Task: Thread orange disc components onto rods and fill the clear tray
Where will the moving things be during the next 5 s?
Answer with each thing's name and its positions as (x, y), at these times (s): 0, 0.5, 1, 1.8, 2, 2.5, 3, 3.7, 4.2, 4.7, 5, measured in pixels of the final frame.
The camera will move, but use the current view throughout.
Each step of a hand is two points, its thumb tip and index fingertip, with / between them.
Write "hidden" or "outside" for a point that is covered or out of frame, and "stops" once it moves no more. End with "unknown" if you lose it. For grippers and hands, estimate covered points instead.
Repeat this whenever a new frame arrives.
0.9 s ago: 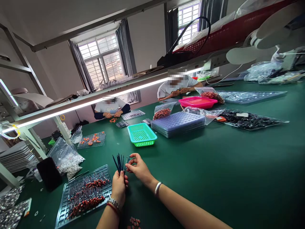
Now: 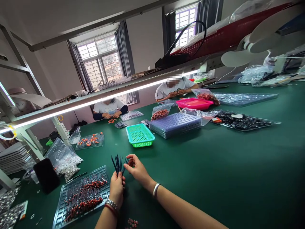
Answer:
bunch of thin dark blue rods: (118, 166) (122, 166) (127, 169) (131, 171) (131, 171) (130, 172) (131, 172) (131, 172) (131, 172) (130, 170) (129, 170)
left hand: (121, 170)/(123, 172) (125, 171)/(126, 173) (128, 172)/(129, 176) (131, 175)/(132, 179) (131, 176)/(132, 180) (132, 176)/(133, 181) (132, 176)/(133, 180) (132, 177)/(133, 181) (132, 177)/(134, 179) (130, 175)/(132, 179) (129, 174)/(131, 178)
right hand: (123, 164)/(127, 159) (124, 161)/(126, 159) (127, 158)/(127, 159) (126, 160)/(129, 161) (126, 160)/(129, 161) (126, 161)/(127, 163) (124, 162)/(126, 163) (126, 164)/(128, 162) (126, 165)/(125, 163) (127, 157)/(123, 152) (128, 161)/(129, 157)

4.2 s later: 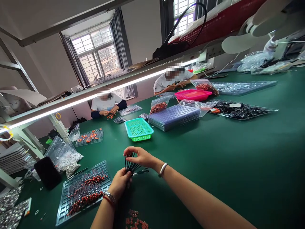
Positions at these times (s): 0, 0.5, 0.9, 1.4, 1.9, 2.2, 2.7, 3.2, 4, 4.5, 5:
bunch of thin dark blue rods: (130, 166) (129, 164) (128, 164) (128, 164) (128, 164) (129, 163) (128, 162) (128, 163) (129, 162) stops
left hand: (132, 170)/(134, 173) (130, 169)/(132, 173) (129, 168)/(130, 172) (128, 168)/(130, 171) (128, 168)/(130, 171) (129, 168)/(131, 172) (128, 168)/(130, 171) (128, 168)/(130, 171) stops
right hand: (125, 159)/(124, 158) (125, 151)/(122, 147) (127, 156)/(128, 151) (126, 153)/(126, 152) (126, 152)/(126, 152) (126, 152)/(126, 151) (126, 151)/(125, 150) (126, 151)/(126, 150) (124, 149)/(123, 149) (124, 149)/(122, 150) (125, 148)/(123, 144)

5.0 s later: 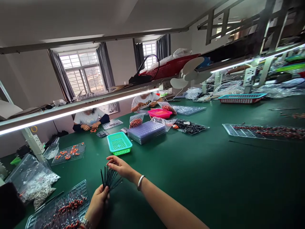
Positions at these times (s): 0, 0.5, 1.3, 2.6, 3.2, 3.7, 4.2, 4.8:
bunch of thin dark blue rods: (109, 179) (107, 180) (102, 179) stops
left hand: (109, 185)/(110, 191) (107, 186)/(110, 189) (103, 184)/(106, 185) (104, 184)/(107, 185) stops
right hand: (107, 165)/(105, 161) (107, 172)/(106, 170) (109, 169)/(109, 170) (107, 175)/(107, 174) (106, 175)/(108, 176) (106, 175)/(107, 176) (112, 173)/(112, 173) (104, 177)/(106, 180)

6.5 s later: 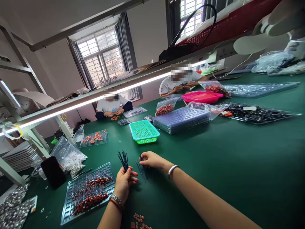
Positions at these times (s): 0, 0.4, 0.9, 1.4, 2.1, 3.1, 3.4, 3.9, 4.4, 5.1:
bunch of thin dark blue rods: (125, 162) (128, 162) (125, 162) (128, 161) (124, 162) (126, 161) (129, 161) (125, 161) (126, 162) (142, 172)
left hand: (130, 167)/(133, 168) (133, 168)/(135, 169) (130, 166)/(134, 169) (131, 167)/(135, 170) (129, 166)/(132, 169) (130, 166)/(134, 170) (131, 167)/(135, 171) (128, 165)/(133, 168) (130, 165)/(134, 169) (87, 161)/(80, 158)
right hand: (137, 159)/(137, 159) (127, 159)/(129, 161) (133, 156)/(133, 158) (127, 158)/(129, 161) (130, 157)/(130, 159) (134, 156)/(134, 156) (127, 158)/(128, 160) (129, 155)/(130, 158) (128, 159)/(129, 161) (142, 165)/(145, 168)

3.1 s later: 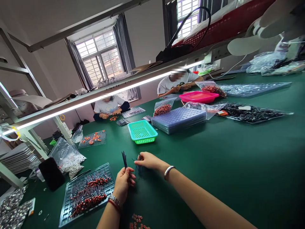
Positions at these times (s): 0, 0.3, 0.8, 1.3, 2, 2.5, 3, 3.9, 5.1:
bunch of thin dark blue rods: (125, 162) (127, 162) (124, 162) (124, 163) (142, 173) stops
black smartphone: (51, 174) (51, 174) (51, 174) (51, 174) (51, 174) (51, 175) (103, 189) (126, 200) (123, 207)
left hand: (129, 167)/(133, 171) (130, 167)/(133, 171) (127, 165)/(131, 169) (128, 166)/(133, 169) (86, 162)/(78, 159) (52, 172)/(45, 174) (95, 177)/(95, 173) (113, 198)/(133, 198) outside/(119, 196)
right hand: (133, 157)/(132, 157) (125, 158)/(126, 161) (128, 156)/(128, 158) (126, 160)/(128, 162) (140, 166)/(143, 168) unknown

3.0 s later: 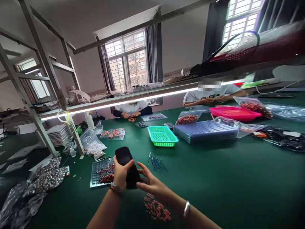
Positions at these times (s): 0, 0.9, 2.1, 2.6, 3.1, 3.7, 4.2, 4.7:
black smartphone: (128, 167) (149, 177) (145, 181) stops
left hand: (123, 157)/(122, 155) (139, 173)/(154, 177) (146, 199)/(142, 174) (147, 199)/(142, 174) (145, 188)/(142, 175) (147, 191)/(142, 174) (150, 198)/(142, 175) (147, 189)/(142, 176)
right hand: (138, 184)/(137, 164) (152, 177)/(151, 162) (155, 193)/(149, 166) (154, 197)/(149, 167) (154, 196)/(150, 167) (152, 187)/(151, 168) (152, 188)/(152, 168) (154, 184)/(151, 168)

